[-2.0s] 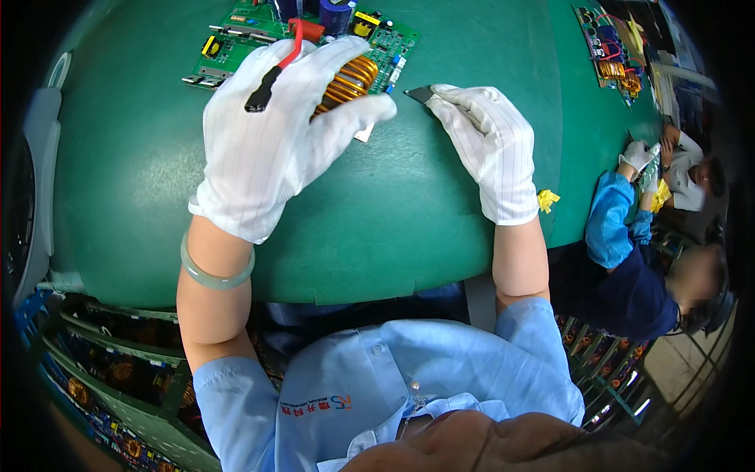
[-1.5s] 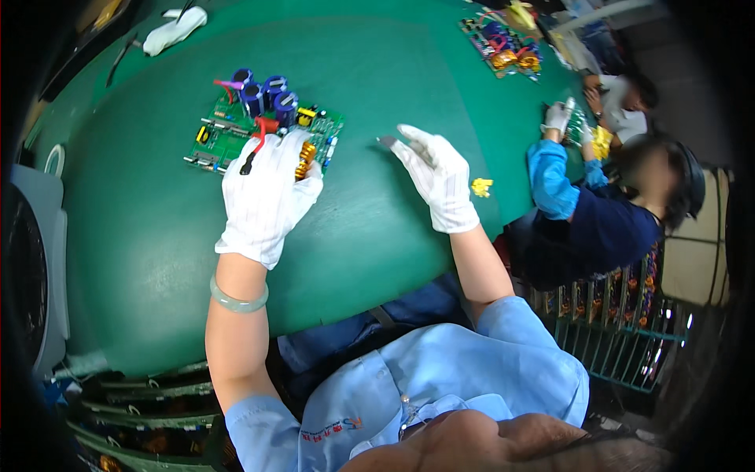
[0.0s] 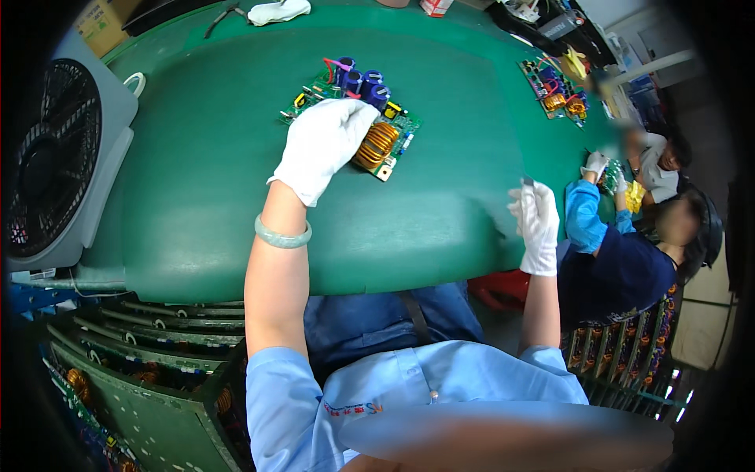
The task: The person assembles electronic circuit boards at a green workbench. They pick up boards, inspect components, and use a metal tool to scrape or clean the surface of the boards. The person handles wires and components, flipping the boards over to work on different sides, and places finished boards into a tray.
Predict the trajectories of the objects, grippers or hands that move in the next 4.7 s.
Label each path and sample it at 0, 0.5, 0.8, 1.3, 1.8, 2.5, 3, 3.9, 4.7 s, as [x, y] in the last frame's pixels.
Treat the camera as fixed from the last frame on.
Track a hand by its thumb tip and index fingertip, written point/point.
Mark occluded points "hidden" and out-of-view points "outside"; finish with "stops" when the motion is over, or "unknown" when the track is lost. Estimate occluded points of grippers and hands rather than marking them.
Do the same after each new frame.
green circuit board with copper coil and blue capacitors: [352, 120] [362, 121] [373, 116] [372, 137] [361, 123] [355, 126] [336, 104] [387, 122] [401, 152]
metal scraper blade with tape-wrapped handle: [527, 191] [494, 112] [488, 103] [482, 99] [441, 106] [443, 105] [457, 104] [429, 125] [452, 142]
left hand: [370, 114]/[367, 111] [307, 91]/[312, 102] [366, 142]/[371, 122] [332, 186]/[359, 163] [329, 138]/[315, 100] [337, 134]/[304, 95] [328, 129]/[296, 100] [378, 150]/[359, 78] [394, 154]/[379, 104]
right hand: [524, 188]/[523, 184] [491, 105]/[482, 113] [471, 103]/[474, 95] [466, 103]/[461, 98] [431, 118]/[420, 107] [435, 117]/[423, 108] [447, 115]/[435, 105] [418, 140]/[415, 102] [432, 151]/[438, 124]

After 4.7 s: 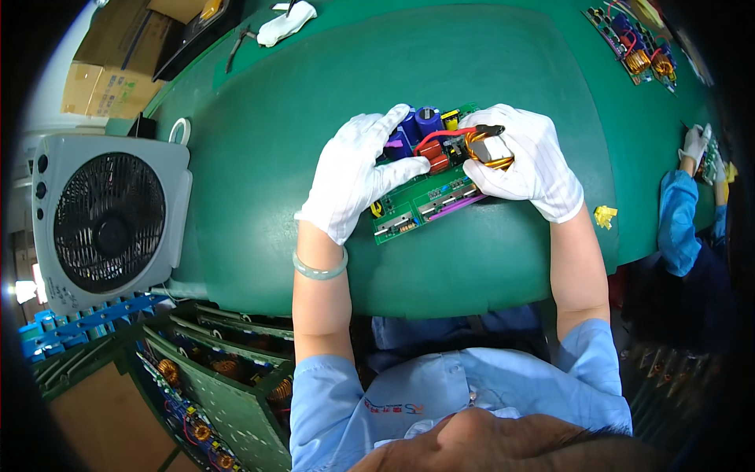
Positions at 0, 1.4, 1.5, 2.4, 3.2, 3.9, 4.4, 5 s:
metal scraper blade with tape-wrapped handle: [493, 149] [488, 116] [486, 115] [476, 110] [470, 110] [431, 108] [435, 106] [426, 107]
left hand: [426, 170]/[401, 112] [361, 125]/[384, 112] [356, 123]/[383, 111] [417, 229]/[393, 121] [409, 192]/[391, 130] [422, 206]/[394, 108] [421, 178]/[379, 115] [437, 171]/[402, 112]
right hand: [469, 163]/[471, 127] [470, 142]/[480, 115] [470, 142]/[478, 115] [463, 135]/[468, 115] [460, 135]/[467, 120] [447, 137]/[449, 121] stops

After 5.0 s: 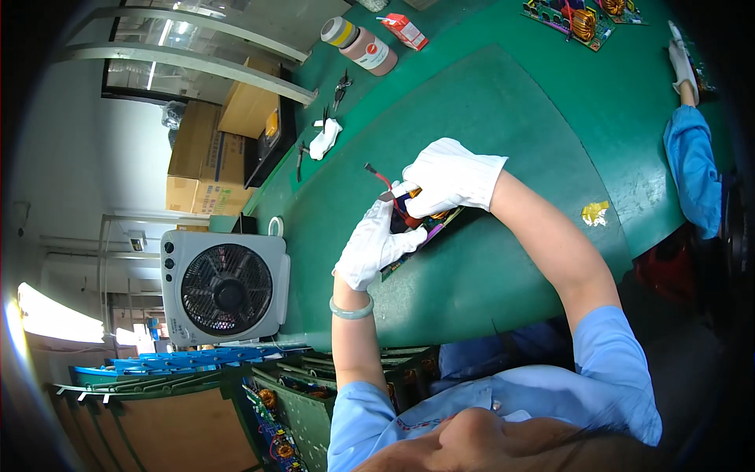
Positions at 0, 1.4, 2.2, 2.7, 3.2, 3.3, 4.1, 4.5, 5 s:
green circuit board with copper coil and blue capacitors: [415, 222] [417, 223] [419, 220] [439, 134] [439, 133] [434, 138] [438, 134] [432, 162] [427, 235]
metal scraper blade with tape-wrapped handle: [399, 191] [425, 173] [426, 165] [469, 101] [466, 117] [462, 124] [438, 127] [423, 178] [434, 157]
left hand: [425, 230]/[399, 195] [327, 216]/[344, 203] [328, 214]/[344, 206] [349, 208]/[346, 206] [505, 296]/[493, 236] [521, 359]/[531, 304] [525, 377]/[542, 348] [442, 290]/[433, 270] [399, 259]/[387, 247]
right hand: [414, 206]/[425, 191] [425, 196]/[434, 175] [429, 190]/[433, 175] [454, 120]/[465, 105] [460, 125]/[465, 110] [453, 129]/[460, 117] [443, 136]/[457, 125] [421, 197]/[439, 181] [436, 162]/[447, 161]

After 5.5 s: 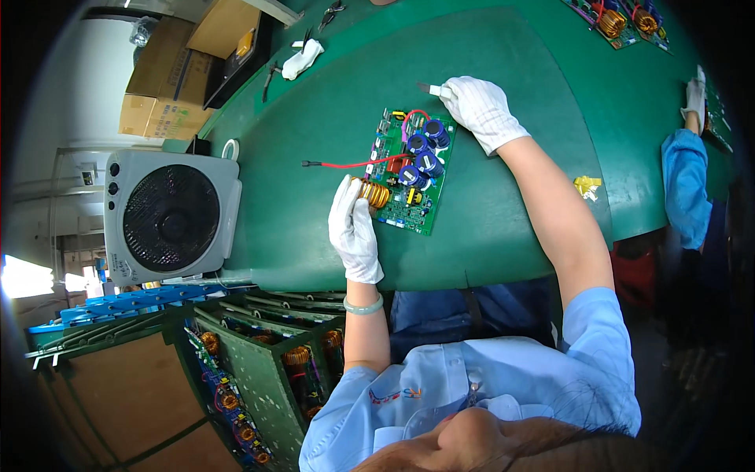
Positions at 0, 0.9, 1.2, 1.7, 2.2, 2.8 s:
green circuit board with copper coil and blue capacitors: [405, 171] [407, 170] [406, 171] [405, 172] [384, 220] [323, 263]
left hand: [361, 199]/[357, 182] [392, 201]/[362, 171] [394, 197]/[363, 171] [383, 191]/[359, 178] [361, 248]/[339, 230] [307, 294]/[280, 287]

